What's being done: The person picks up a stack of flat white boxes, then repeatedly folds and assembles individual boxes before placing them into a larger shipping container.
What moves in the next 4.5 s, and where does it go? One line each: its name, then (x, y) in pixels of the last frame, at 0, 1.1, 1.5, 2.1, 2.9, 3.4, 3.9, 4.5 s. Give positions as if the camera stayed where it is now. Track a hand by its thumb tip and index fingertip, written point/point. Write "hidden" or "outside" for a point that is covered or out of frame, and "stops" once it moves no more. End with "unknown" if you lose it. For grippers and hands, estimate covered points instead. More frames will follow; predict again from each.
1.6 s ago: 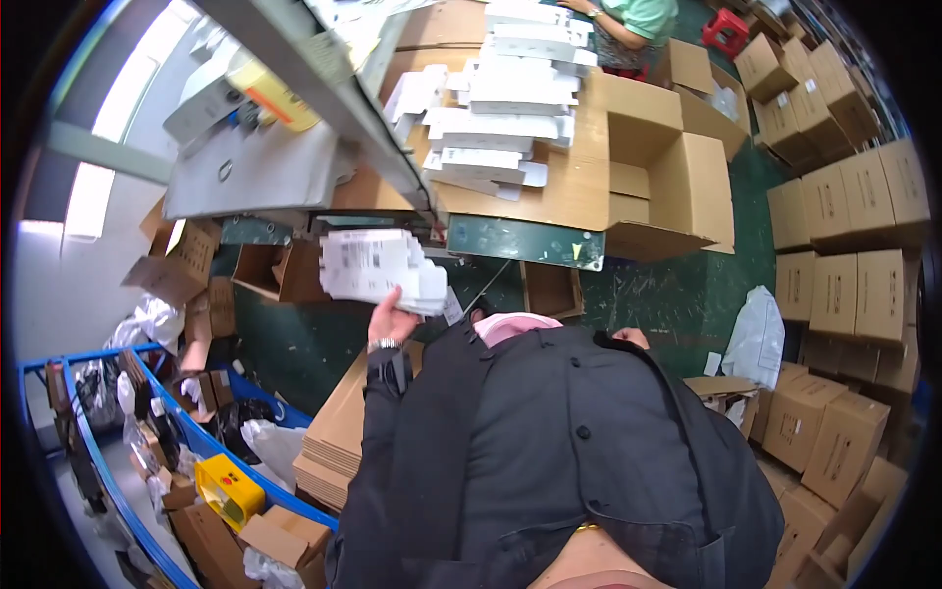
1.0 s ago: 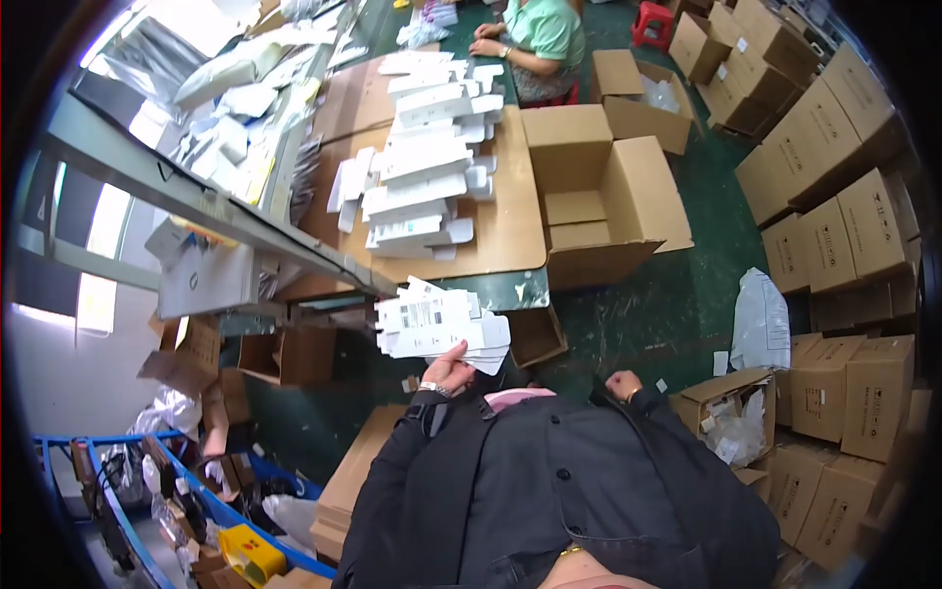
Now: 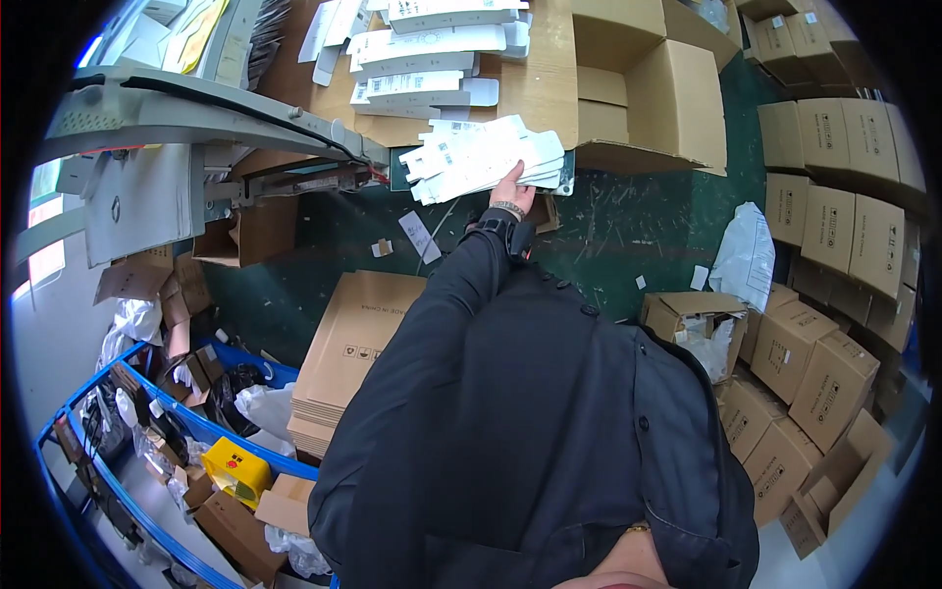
white folding carton: hidden hidden (510, 158) (629, 178) (633, 241) (656, 271) (690, 232) (658, 239)
left hand: (519, 160)/(516, 157) (477, 185)/(463, 126) (477, 160)/(466, 136) (603, 177)/(606, 171) (605, 263)/(663, 201) (619, 286)/(664, 243) (670, 267)/(683, 213) (659, 223)/(669, 204)
right hand: (614, 318)/(612, 321) (594, 299)/(597, 303) (608, 281)/(607, 285) (669, 220)/(654, 208) (664, 253)/(672, 228) (674, 263)/(680, 240) (680, 267)/(697, 219) (649, 276)/(688, 232)

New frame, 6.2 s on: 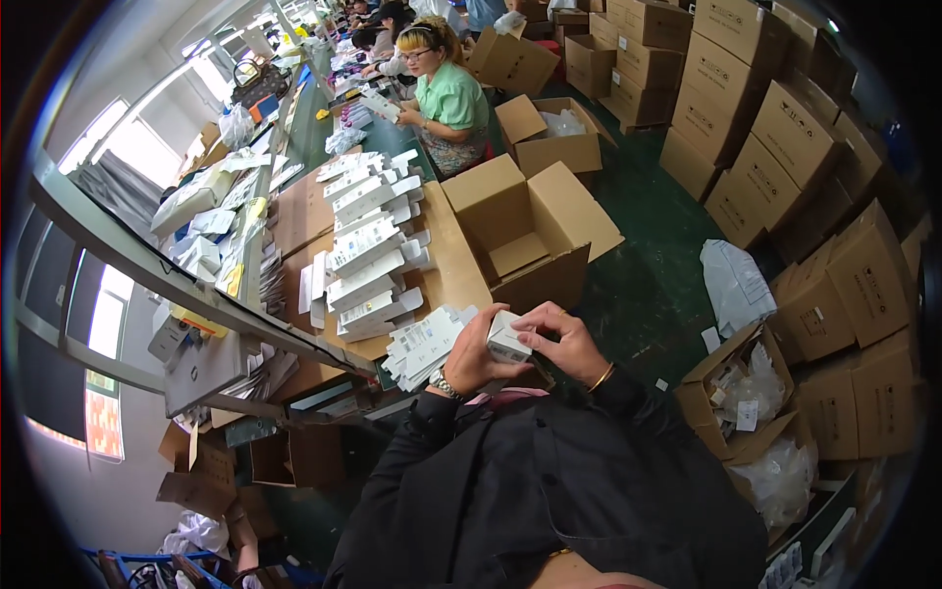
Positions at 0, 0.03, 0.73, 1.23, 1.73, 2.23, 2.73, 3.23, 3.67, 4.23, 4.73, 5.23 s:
white folding carton: (509, 339) (510, 341) (517, 361) (515, 359) (520, 362) (514, 363) (515, 364) (534, 352) (536, 350) (525, 355) (419, 253) (347, 228)
left hand: (528, 367)/(504, 305) (527, 370)/(505, 308) (525, 392)/(513, 331) (528, 390)/(512, 332) (531, 390)/(516, 333) (528, 387)/(513, 330) (532, 389)/(516, 332) (553, 383)/(532, 319) (552, 382)/(535, 321) (545, 384)/(523, 322) (370, 273)/(380, 269) (302, 236)/(305, 249)
right hand: (525, 340)/(518, 321) (525, 342)/(520, 323) (522, 361)/(521, 343) (520, 359)/(523, 342) (526, 362)/(530, 344) (522, 365)/(526, 347) (529, 366)/(532, 350) (547, 354)/(549, 338) (545, 352)/(550, 336) (540, 347)/(544, 329) (581, 327)/(579, 321) (560, 336)/(558, 333)

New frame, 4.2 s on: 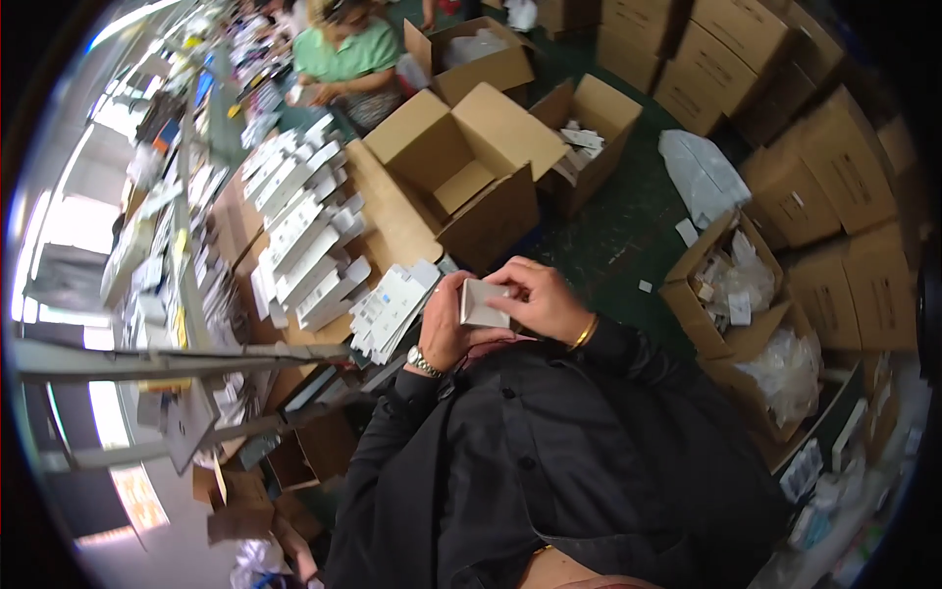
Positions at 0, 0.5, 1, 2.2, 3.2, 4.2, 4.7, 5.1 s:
white folding carton: (484, 305) (350, 221) (278, 213) stops
white folding carton: hidden hidden hidden (418, 293) (450, 196) (427, 208) (472, 212) (432, 201)
left hand: (509, 336)/(469, 274) (303, 262)/(314, 252) (236, 241)/(243, 253) (414, 324)/(392, 278) (453, 237)/(406, 182) (456, 243)/(421, 174) (476, 240)/(442, 192) (432, 194)/(412, 176)
right hand: (494, 298)/(494, 277) (540, 260)/(537, 252) (520, 272)/(518, 268) (538, 286)/(538, 288) (487, 164)/(479, 165) (474, 192)/(460, 167) (480, 204)/(463, 188) (454, 218)/(431, 187)

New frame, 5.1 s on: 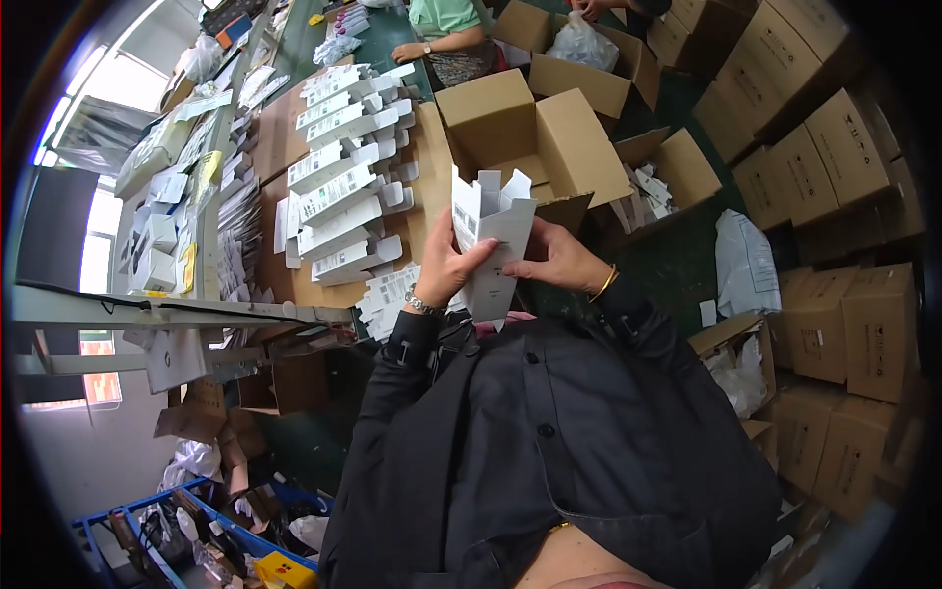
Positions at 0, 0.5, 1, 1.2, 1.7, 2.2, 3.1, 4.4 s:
white folding carton: (492, 243) (492, 235) (480, 232) (482, 232) (477, 226) (493, 228) (482, 246) (507, 258)
left hand: (495, 241)/(479, 204) (481, 239)/(480, 205) (446, 221)/(456, 206) (457, 229)/(471, 215) (483, 243)/(468, 210) (503, 244)/(489, 213) (469, 240)/(477, 219) (523, 285)/(497, 241)
right hand: (508, 271)/(495, 225) (511, 260)/(512, 204) (516, 235)/(511, 204) (512, 239)/(512, 199) (485, 273)/(486, 212) (501, 275)/(516, 209) (511, 243)/(500, 228) (522, 242)/(512, 226)

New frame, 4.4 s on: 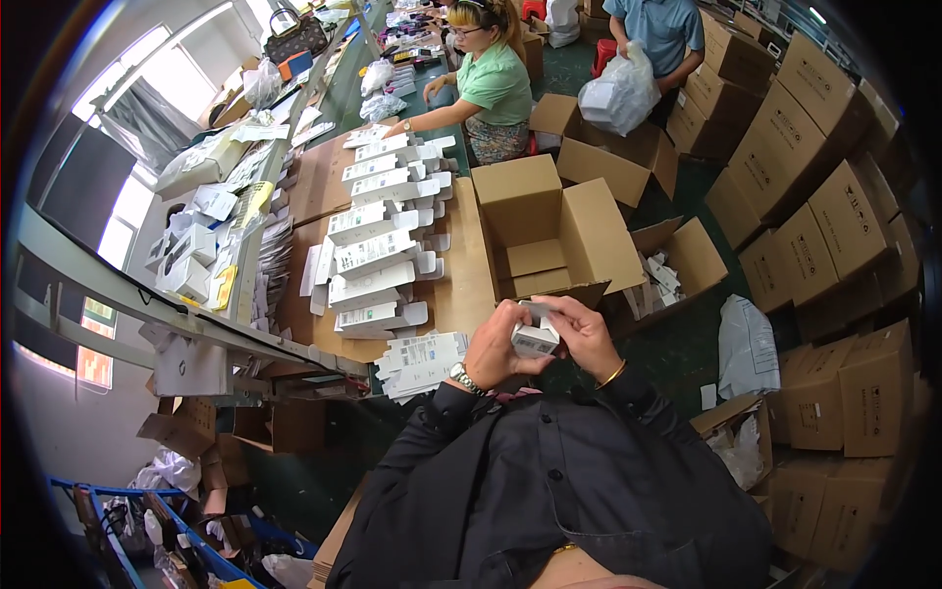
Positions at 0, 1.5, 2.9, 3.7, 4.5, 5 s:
white folding carton: (534, 333) (532, 336) (506, 335) (524, 349) (507, 334) (524, 351)
left hand: (545, 359)/(527, 317) (540, 367)/(524, 307) (523, 360)/(496, 306) (538, 370)/(513, 319) (537, 352)/(486, 306) (542, 376)/(518, 314)
right hand: (550, 320)/(542, 305) (537, 335)/(537, 314) (519, 366)/(511, 346) (531, 337)/(529, 325) (522, 362)/(513, 346) (534, 338)/(534, 325)

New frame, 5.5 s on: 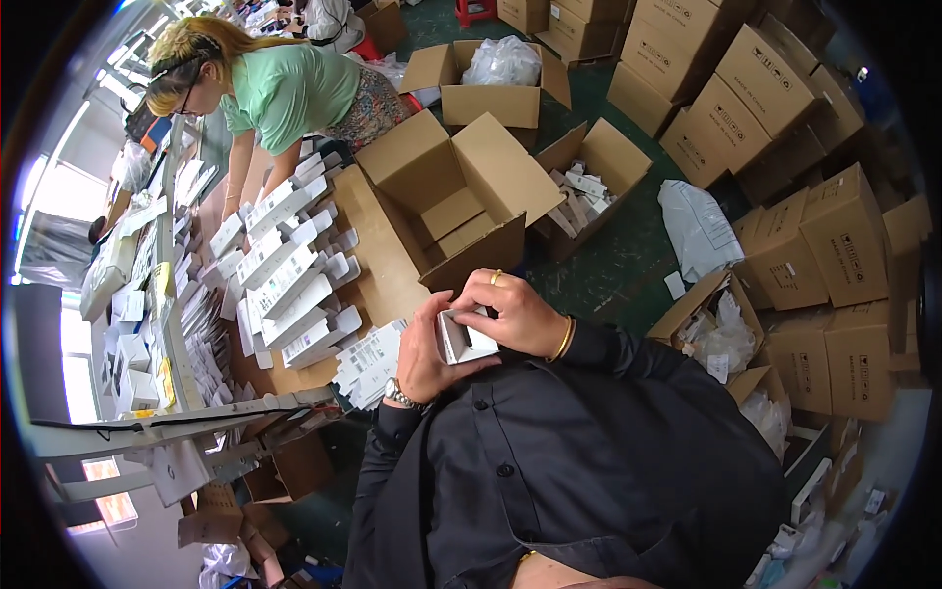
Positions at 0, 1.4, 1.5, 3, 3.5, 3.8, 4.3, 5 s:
white folding carton: (467, 334) (441, 318) (441, 318) (418, 328) (443, 342) (450, 343) (446, 345) (427, 326)
left hand: (494, 357)/(447, 294) (448, 324)/(418, 299) (447, 323)/(418, 300) (453, 335)/(392, 302) (472, 357)/(426, 309) (473, 359)/(431, 314) (471, 356)/(426, 311) (466, 339)/(413, 301)
right hand: (462, 318)/(460, 307) (452, 308)/(453, 293) (452, 308)/(453, 293) (451, 341)/(438, 337) (445, 321)/(444, 311) (449, 326)/(448, 315) (448, 326)/(446, 314) (451, 335)/(429, 295)

